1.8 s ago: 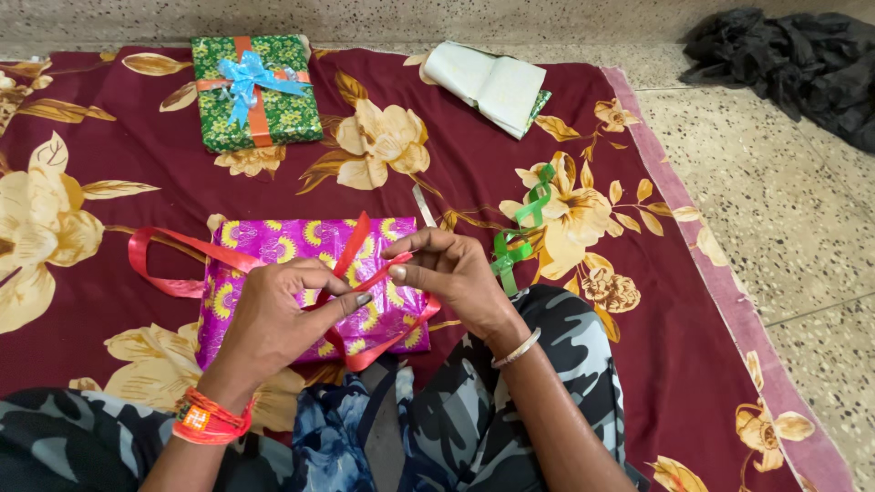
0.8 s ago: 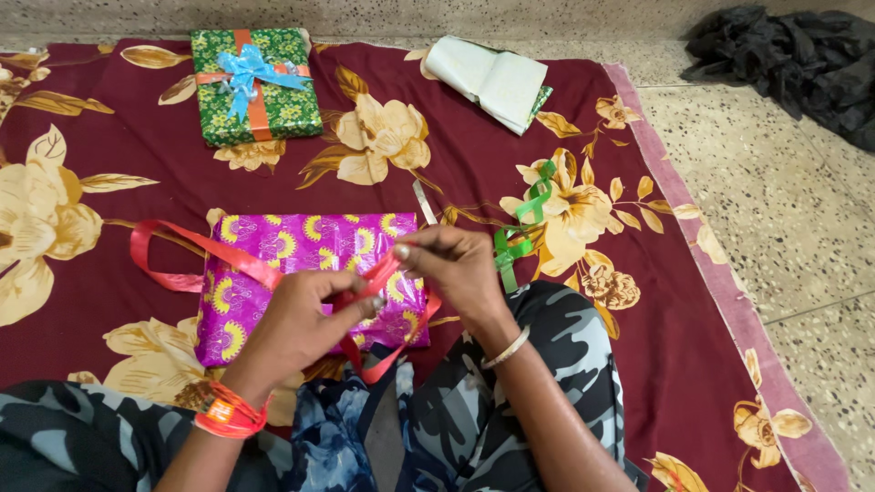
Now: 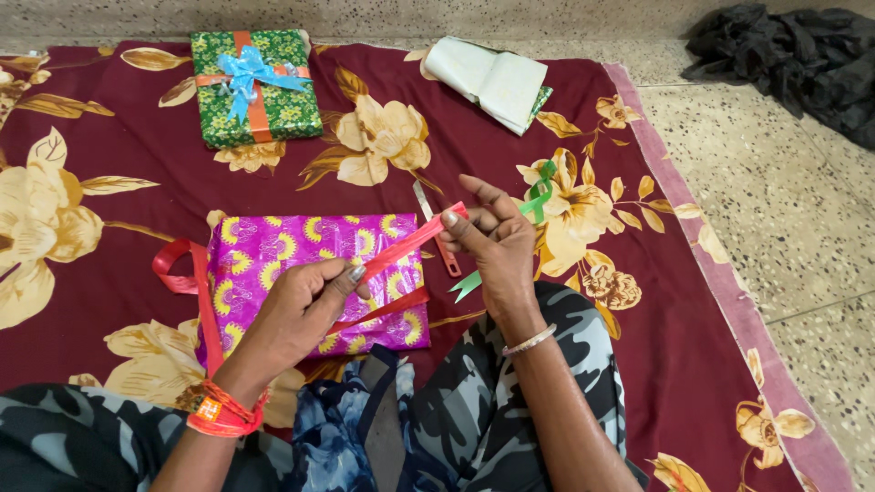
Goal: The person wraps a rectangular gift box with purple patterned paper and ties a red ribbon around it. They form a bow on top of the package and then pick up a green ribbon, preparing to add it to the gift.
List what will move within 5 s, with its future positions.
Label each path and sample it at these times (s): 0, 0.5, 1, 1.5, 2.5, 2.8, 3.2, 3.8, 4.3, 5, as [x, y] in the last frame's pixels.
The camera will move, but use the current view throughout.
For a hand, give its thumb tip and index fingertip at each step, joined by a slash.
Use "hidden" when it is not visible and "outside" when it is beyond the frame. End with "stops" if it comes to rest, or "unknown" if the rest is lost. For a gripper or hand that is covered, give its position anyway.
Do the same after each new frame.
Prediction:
purple patterned gift box: [314, 287] [314, 287] [314, 287] [292, 290] [296, 285] [299, 275] [300, 272] [305, 281] stops
long red ribbon: [383, 260] [369, 244] [320, 238] [232, 238] [221, 232] [250, 219] [265, 203] [194, 156] [181, 155] [299, 107]
left hand: [358, 272]/[364, 300] [346, 260]/[356, 286] [304, 235]/[324, 252] [149, 153]/[157, 167] [167, 173]/[187, 180] [165, 178]/[182, 182] [163, 166]/[184, 174] outside outside outside
right hand: [450, 216]/[464, 183] [435, 222]/[438, 191] [314, 335]/[301, 315] [336, 286]/[336, 291] [416, 274]/[412, 262] [447, 235]/[441, 226] [473, 196]/[471, 186] [402, 247]/[409, 201] [382, 304]/[417, 244] [385, 316]/[411, 250]

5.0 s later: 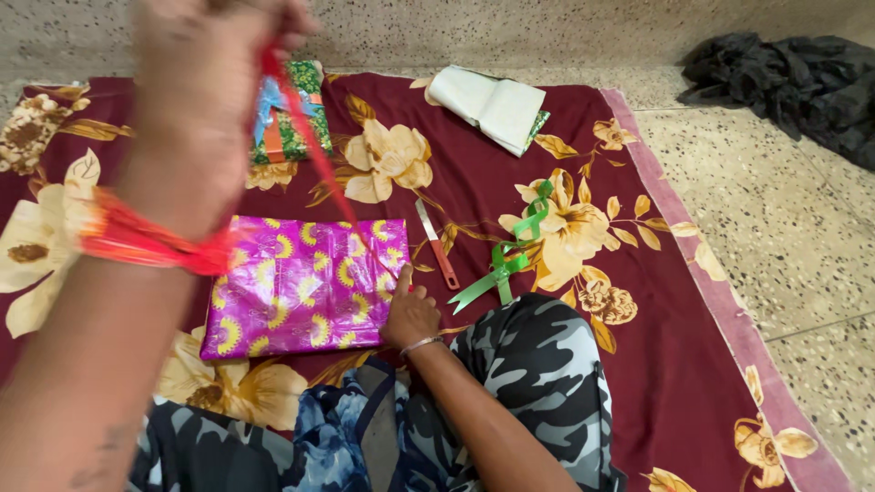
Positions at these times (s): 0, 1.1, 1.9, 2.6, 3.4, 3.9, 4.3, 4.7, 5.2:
long red ribbon: [304, 130] [351, 171] [341, 161] [358, 155] [327, 153] [303, 88] [306, 175] [297, 209] [286, 253]
left hand: outside [364, 64]/[388, 77] [311, 32]/[334, 45] outside [253, 14]/[273, 13] [296, 33]/[321, 39] [280, 84]/[307, 89] [258, 124]/[280, 126] [164, 229]/[163, 215]
right hand: [386, 328]/[412, 264] [362, 311]/[399, 249] [374, 317]/[421, 259] [375, 316]/[419, 258] [340, 288]/[411, 227] [279, 112]/[322, 45] [309, 242]/[315, 225] [321, 282]/[333, 255] [328, 292]/[334, 256]

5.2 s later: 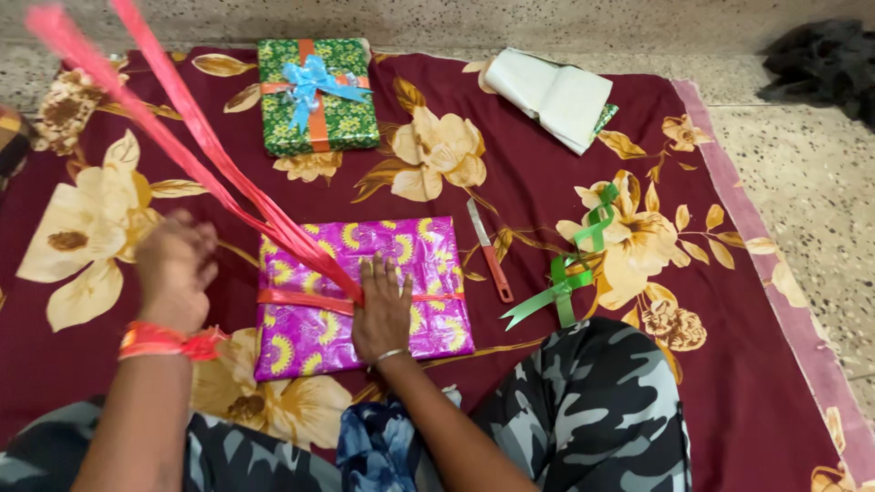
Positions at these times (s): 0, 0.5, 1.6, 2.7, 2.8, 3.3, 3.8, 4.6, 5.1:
long red ribbon: [317, 257] [331, 259] [352, 249] [440, 187] [440, 187] [450, 189] [453, 186] [459, 184] [464, 185]
left hand: [191, 232]/[190, 215] [283, 315]/[251, 293] [259, 301]/[251, 303] [228, 291]/[232, 301] [230, 292]/[232, 302] [241, 290]/[245, 295] [239, 287]/[260, 284] [246, 293]/[261, 287] [246, 291]/[238, 305]
right hand: [360, 300]/[368, 261] [337, 299]/[365, 257] [441, 300]/[453, 290] [467, 270]/[467, 269] [468, 271]/[467, 265] [486, 266]/[484, 258] [465, 269]/[469, 255] [459, 265]/[468, 255] [464, 261]/[465, 255]

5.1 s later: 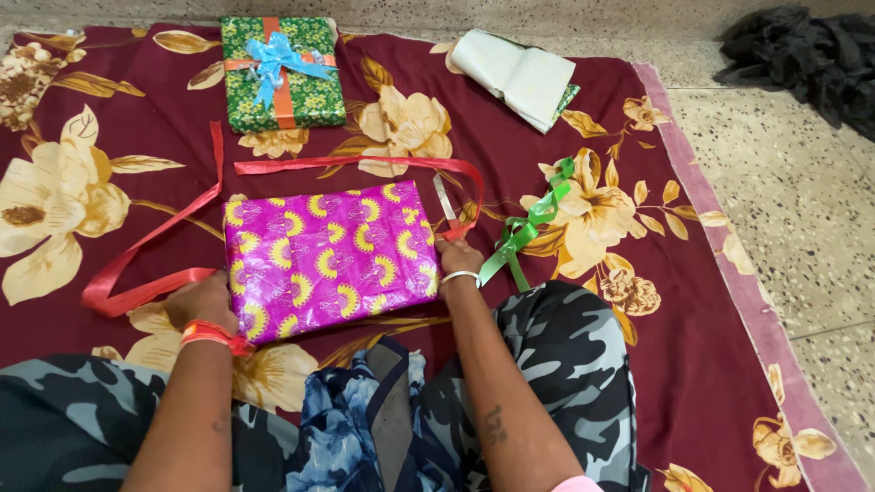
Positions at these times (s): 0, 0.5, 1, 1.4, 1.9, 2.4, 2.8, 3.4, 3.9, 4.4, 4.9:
long red ribbon: [435, 164] [440, 151] [389, 201] [355, 215] [320, 237] [338, 234] [330, 234] [305, 248] [346, 259] stops
left hand: [224, 267]/[216, 281] [245, 261]/[222, 276] [275, 261]/[280, 252] [302, 248]/[295, 249] [337, 249]/[326, 256] [333, 255]/[328, 244] [343, 256]/[334, 246] [335, 260]/[334, 265] [339, 255]/[344, 248] [340, 252]/[344, 249] [335, 257]/[331, 255]
right hand: [436, 236]/[437, 231] [429, 236]/[437, 233] [390, 245]/[394, 244] [367, 249]/[370, 248] [341, 251]/[339, 240] [345, 245]/[347, 242] [336, 247]/[340, 243] [313, 256]/[320, 237] [370, 238]/[373, 213] [364, 241]/[369, 238] [377, 237]/[378, 236]

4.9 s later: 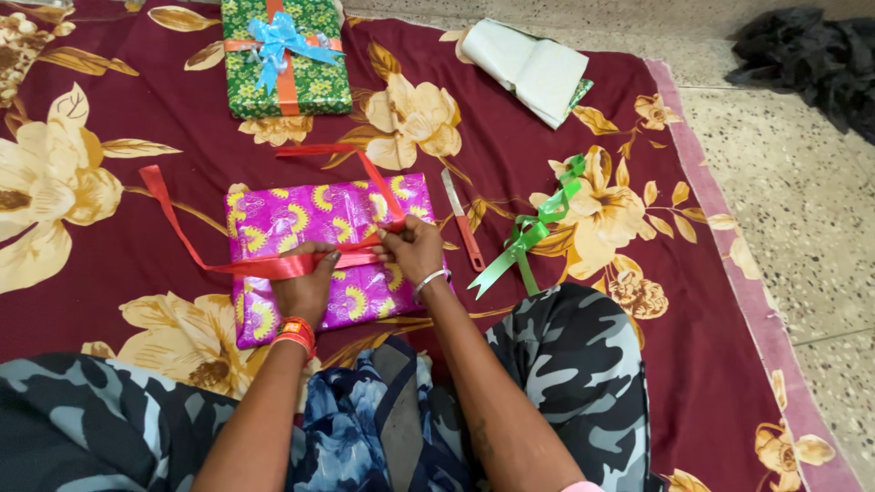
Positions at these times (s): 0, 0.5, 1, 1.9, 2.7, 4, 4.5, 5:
long red ribbon: [353, 251] [346, 254] [343, 251] [333, 268] [337, 259] [350, 259] [353, 254] [357, 260]
left hand: [337, 253]/[333, 251] [325, 240]/[330, 237] [326, 242]/[321, 223] [337, 295]/[313, 264] [317, 281]/[311, 272] [323, 260]/[315, 278] [320, 249]/[318, 249] [337, 258]/[332, 260]
right hand: [381, 233]/[382, 232] [370, 277]/[374, 269] [369, 281]/[361, 280] [356, 300]/[351, 291] [362, 292]/[352, 270] [398, 237]/[397, 238] [399, 236]/[396, 237] [385, 249]/[382, 246]

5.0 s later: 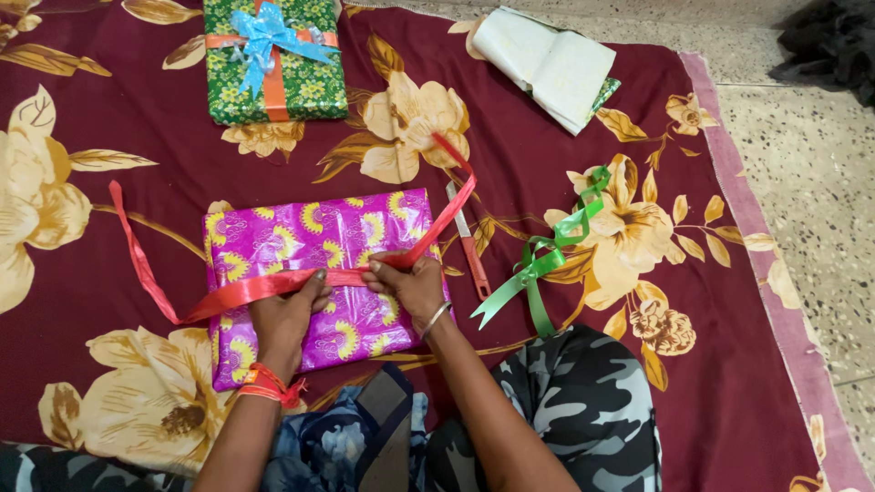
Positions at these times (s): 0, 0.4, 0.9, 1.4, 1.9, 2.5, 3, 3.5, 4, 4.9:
left hand: [322, 274]/[318, 275] [315, 277]/[307, 290] [316, 263]/[286, 287] [324, 260]/[288, 272] [336, 244]/[324, 236] [345, 239]/[329, 230] [342, 234]/[325, 223] [342, 222]/[322, 207] [341, 219]/[322, 204] [342, 219]/[334, 208]
right hand: [376, 263]/[373, 259] [383, 256]/[381, 254] [382, 261]/[381, 258] [365, 312]/[358, 306] [325, 346]/[329, 343] [337, 402]/[338, 379] [342, 419]/[345, 405] [351, 396]/[346, 394] [351, 365]/[362, 369] [349, 372]/[372, 378]

